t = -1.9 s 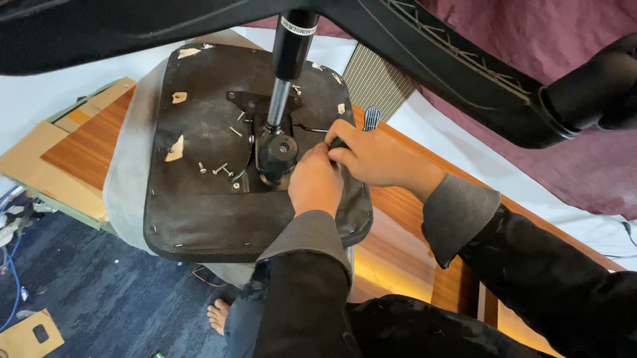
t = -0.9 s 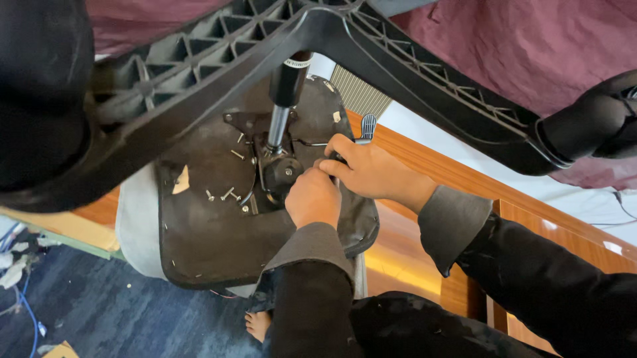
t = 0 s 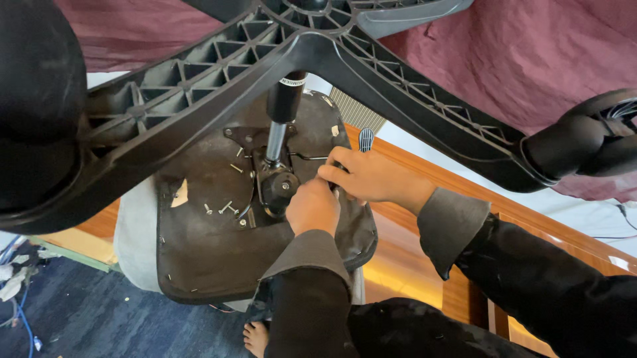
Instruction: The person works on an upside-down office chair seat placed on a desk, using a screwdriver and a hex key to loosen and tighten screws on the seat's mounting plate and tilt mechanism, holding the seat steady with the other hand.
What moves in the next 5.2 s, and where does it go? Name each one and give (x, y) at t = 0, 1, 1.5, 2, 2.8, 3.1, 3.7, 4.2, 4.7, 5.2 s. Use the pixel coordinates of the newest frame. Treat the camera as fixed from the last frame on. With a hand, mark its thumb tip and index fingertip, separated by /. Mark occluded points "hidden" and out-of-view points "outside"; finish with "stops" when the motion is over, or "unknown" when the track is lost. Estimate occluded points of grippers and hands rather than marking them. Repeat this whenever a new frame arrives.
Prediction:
black-handled screwdriver: (337, 168) (336, 175) (332, 182) (335, 175) (336, 177) (341, 168) (339, 166) (338, 167) (332, 178) (339, 166)
left hand: (337, 193)/(325, 189) (337, 189)/(327, 182) (335, 189)/(327, 184) (339, 189)/(328, 179) (338, 190)/(328, 182) (344, 183)/(334, 175) (339, 184)/(331, 177) (335, 184)/(327, 179) (338, 187)/(326, 182) (341, 184)/(331, 177)
right hand: (324, 172)/(330, 175) (332, 181)/(326, 172) (334, 185)/(324, 177) (335, 179)/(328, 170) (332, 185)/(326, 171) (335, 175)/(337, 163) (333, 172)/(334, 160) (332, 176)/(331, 166) (333, 183)/(322, 173) (331, 172)/(336, 159)

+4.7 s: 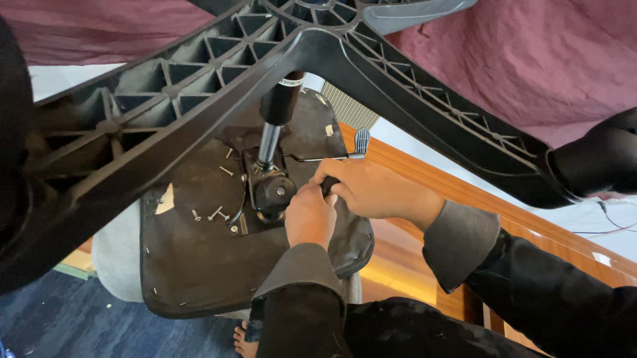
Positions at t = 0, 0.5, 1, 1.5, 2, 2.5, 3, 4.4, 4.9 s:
black-handled screwdriver: (328, 184) (335, 170) (338, 173) (332, 179) (337, 185) (335, 180) (337, 174) (339, 174) (343, 170)
right hand: (331, 191)/(319, 180) (328, 178)/(333, 164) (330, 182)/(332, 172) (325, 191)/(321, 170) (333, 194)/(323, 184) (335, 188)/(326, 175) (333, 180)/(333, 172) stops

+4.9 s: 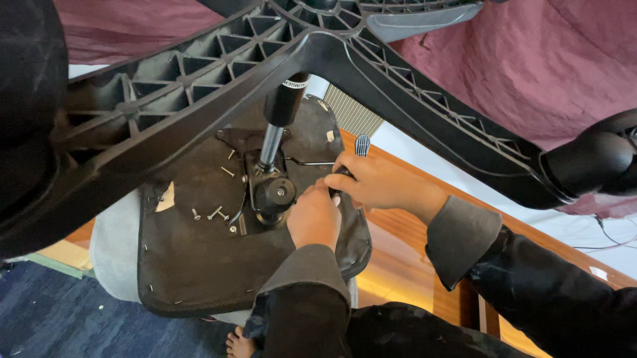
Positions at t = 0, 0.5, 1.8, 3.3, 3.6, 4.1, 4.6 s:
right hand: (333, 181)/(337, 177) (334, 184)/(330, 173) (334, 180)/(331, 171) (337, 183)/(335, 172) (343, 189)/(331, 181) (341, 188)/(332, 175) (335, 184)/(334, 170)

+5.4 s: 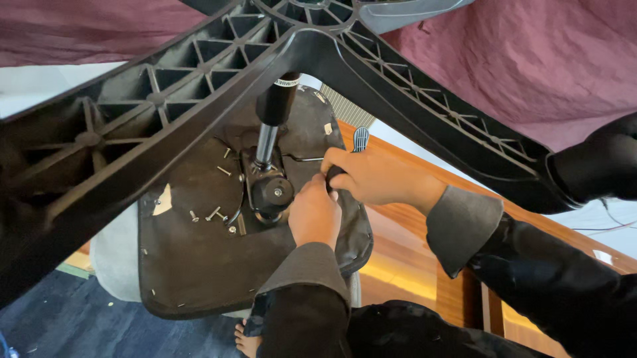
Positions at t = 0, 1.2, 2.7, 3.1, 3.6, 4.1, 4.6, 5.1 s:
left hand: (334, 192)/(325, 182) (337, 193)/(325, 183) (332, 192)/(324, 184) (330, 195)/(318, 189) (333, 195)/(321, 188) (334, 197)/(323, 189) (332, 199)/(317, 194) (334, 194)/(323, 187)
right hand: (337, 184)/(330, 171) (333, 180)/(328, 168) (329, 185)/(327, 170) (323, 190)/(320, 170) (331, 193)/(325, 184) (332, 189)/(331, 174) (324, 190)/(324, 171) (331, 195)/(322, 185)

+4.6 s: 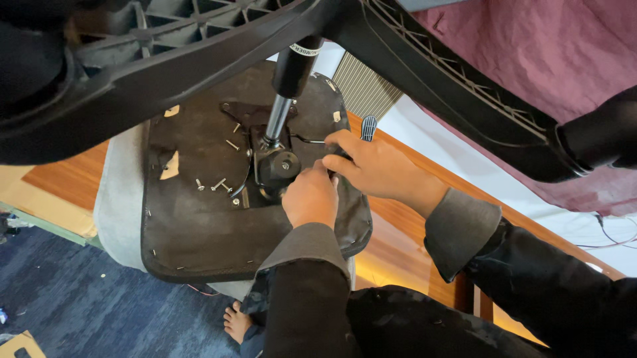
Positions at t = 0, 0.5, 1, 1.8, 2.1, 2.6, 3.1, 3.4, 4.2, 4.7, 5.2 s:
black-handled screwdriver: (337, 154) (337, 165) (337, 156) (340, 162) (343, 154) (340, 168) (345, 160) (346, 159) (338, 159) (339, 169) (336, 169)
left hand: (335, 179)/(321, 173) (338, 174)/(327, 167) (336, 171)/(328, 165) (339, 175)/(331, 166) (336, 175)/(330, 167) (340, 178)/(331, 170) (338, 174)/(330, 167) (343, 175)/(329, 164) (336, 179)/(323, 165) (337, 180)/(325, 171) (337, 179)/(326, 172)
right hand: (329, 164)/(331, 146) (336, 168)/(327, 159) (334, 165)/(334, 152) (342, 171)/(333, 160) (338, 163)/(338, 150) (341, 174)/(331, 162) (344, 169)/(339, 157) (349, 170)/(341, 157) (337, 163)/(338, 154) (339, 180)/(326, 167) (339, 180)/(326, 167)

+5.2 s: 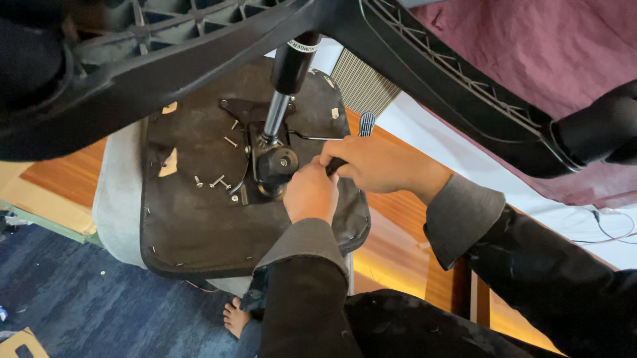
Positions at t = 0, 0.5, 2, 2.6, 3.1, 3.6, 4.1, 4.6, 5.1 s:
black-handled screwdriver: (334, 165) (338, 159) (337, 153) (336, 150) (340, 150) (333, 166) (331, 165) (338, 156) (338, 158)
left hand: (335, 175)/(324, 168) (337, 173)/(325, 167) (337, 169)/(324, 159) (336, 167)/(328, 157) (339, 169)/(329, 161) (299, 203)/(299, 179) (312, 192)/(309, 170) (340, 171)/(329, 157) (340, 166)/(330, 155)
right hand: (337, 175)/(324, 163) (339, 172)/(332, 159) (334, 162)/(330, 144) (335, 159)/(333, 148) (339, 161)/(336, 149) (341, 161)/(340, 146) (339, 169)/(327, 153) (337, 167)/(338, 145) (337, 164)/(333, 149)

